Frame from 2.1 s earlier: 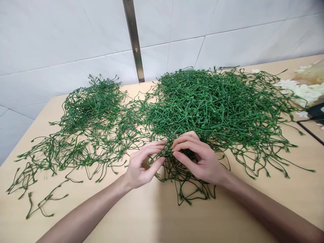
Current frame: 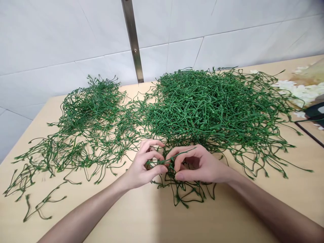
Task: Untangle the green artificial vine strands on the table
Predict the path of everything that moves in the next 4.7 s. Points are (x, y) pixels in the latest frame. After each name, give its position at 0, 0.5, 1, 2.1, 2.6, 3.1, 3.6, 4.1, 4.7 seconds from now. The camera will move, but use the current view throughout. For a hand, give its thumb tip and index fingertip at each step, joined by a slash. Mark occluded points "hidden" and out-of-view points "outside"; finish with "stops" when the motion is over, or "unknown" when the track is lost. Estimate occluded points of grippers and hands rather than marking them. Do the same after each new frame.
small bunch of green vine strands: (164, 163) (163, 163) (161, 164) (165, 174) (156, 175) (156, 157) (157, 159) (163, 159) (164, 162)
left hand: (169, 167)/(164, 165) (162, 164)/(164, 161) (170, 169)/(163, 171) (178, 210)/(148, 178) (168, 178)/(142, 176) (155, 152)/(165, 159) (162, 156)/(159, 152) (164, 162)/(163, 158) (166, 167)/(161, 161)
right hand: (175, 178)/(177, 177) (173, 175)/(168, 166) (171, 160)/(169, 164) (172, 213)/(189, 177) (170, 174)/(201, 167) (175, 151)/(171, 144) (169, 163)/(168, 158) (167, 167)/(170, 165) (168, 165)/(162, 158)

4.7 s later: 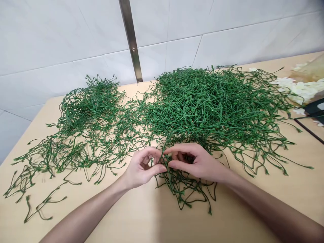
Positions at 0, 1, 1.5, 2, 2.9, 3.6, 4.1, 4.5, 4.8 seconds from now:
small bunch of green vine strands: (163, 161) (162, 161) (163, 166) (166, 173) (167, 184) (146, 157) (148, 157) (157, 161) (155, 157)
left hand: (166, 166)/(160, 160) (161, 161)/(162, 158) (175, 187)/(166, 163) (176, 193)/(156, 182) (175, 196)/(147, 184) (148, 149)/(151, 152) (142, 148)/(149, 152) (161, 156)/(166, 156) (157, 150)/(162, 152)
right hand: (168, 164)/(161, 158) (172, 158)/(167, 160) (169, 166)/(168, 168) (168, 184)/(177, 177) (169, 192)/(194, 179) (178, 145)/(173, 144) (167, 166)/(165, 167) (163, 172)/(162, 167) (165, 164)/(164, 164)

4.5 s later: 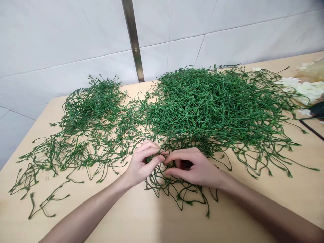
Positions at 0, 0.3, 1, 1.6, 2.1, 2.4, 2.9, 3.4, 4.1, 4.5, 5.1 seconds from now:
small bunch of green vine strands: (159, 161) (157, 157) (156, 155) (161, 158) (161, 159) (162, 159) (163, 159) (165, 158) (166, 162) (165, 165) (166, 169)
left hand: (164, 156)/(169, 156) (159, 150)/(164, 152) (157, 148)/(162, 145) (159, 152)/(164, 153) (160, 153)/(162, 157) (159, 153)/(163, 155) (162, 154)/(166, 157) (165, 159)/(164, 158) (167, 161)/(165, 164) (168, 165)/(167, 167) (161, 164)/(165, 166)
right hand: (165, 172)/(164, 167) (167, 164)/(166, 164) (170, 157)/(168, 157) (171, 160)/(167, 156) (169, 160)/(159, 152) (169, 160)/(164, 155) (172, 157)/(169, 159) (176, 158)/(169, 156) (173, 159)/(166, 158) (172, 162)/(165, 158) (176, 157)/(165, 152)

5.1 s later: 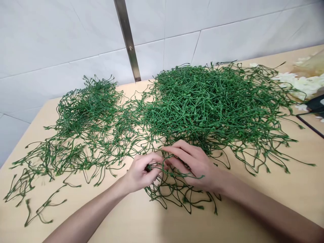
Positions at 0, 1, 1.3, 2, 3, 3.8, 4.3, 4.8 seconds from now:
small bunch of green vine strands: (164, 170) (164, 168) (162, 164) (151, 164) (161, 161) (163, 161) (162, 162) (158, 162)
left hand: (159, 165)/(163, 167) (161, 166)/(165, 169) (164, 169)/(154, 178) (170, 178)/(140, 170) (164, 162)/(165, 175) (163, 160)/(164, 167) (160, 155)/(163, 165) (161, 156)/(162, 168)
right hand: (173, 158)/(162, 153) (170, 156)/(164, 165) (168, 167)/(164, 172) (169, 163)/(197, 164) (168, 159)/(164, 162) (164, 165)/(167, 167) (166, 160)/(166, 162) (165, 170)/(161, 163)

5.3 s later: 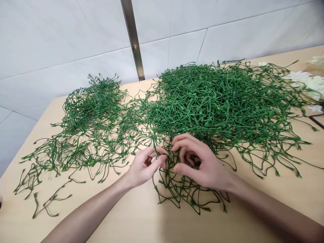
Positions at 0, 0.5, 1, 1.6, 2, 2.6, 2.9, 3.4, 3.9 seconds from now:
small bunch of green vine strands: (161, 161) (161, 161) (165, 161) (167, 163) (170, 172) (171, 170) (168, 179) (152, 165) (150, 159)
left hand: (166, 156)/(166, 156) (167, 158)/(168, 162) (172, 165)/(167, 159) (170, 166)/(160, 178) (179, 202)/(151, 180) (180, 202)/(148, 175) (176, 182)/(146, 177) (148, 146)/(157, 155) (146, 149)/(159, 152)
right hand: (172, 164)/(171, 153) (176, 159)/(160, 151) (173, 161)/(174, 166) (173, 170)/(179, 176) (167, 198)/(184, 181) (169, 197)/(194, 174) (172, 180)/(204, 172) (173, 159)/(171, 130) (177, 146)/(174, 137)

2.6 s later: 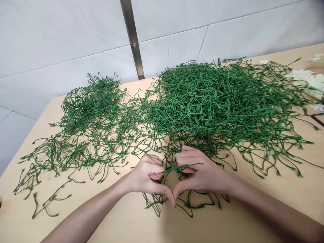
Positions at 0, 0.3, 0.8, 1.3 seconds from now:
small bunch of green vine strands: (171, 170) (168, 179) (152, 165) (149, 159)
left hand: (180, 202)/(148, 175) (176, 183)/(146, 177) (147, 145)/(156, 155) (145, 149)/(159, 152)
right hand: (169, 197)/(194, 174) (172, 181)/(205, 172) (173, 159)/(171, 130) (177, 146)/(175, 136)

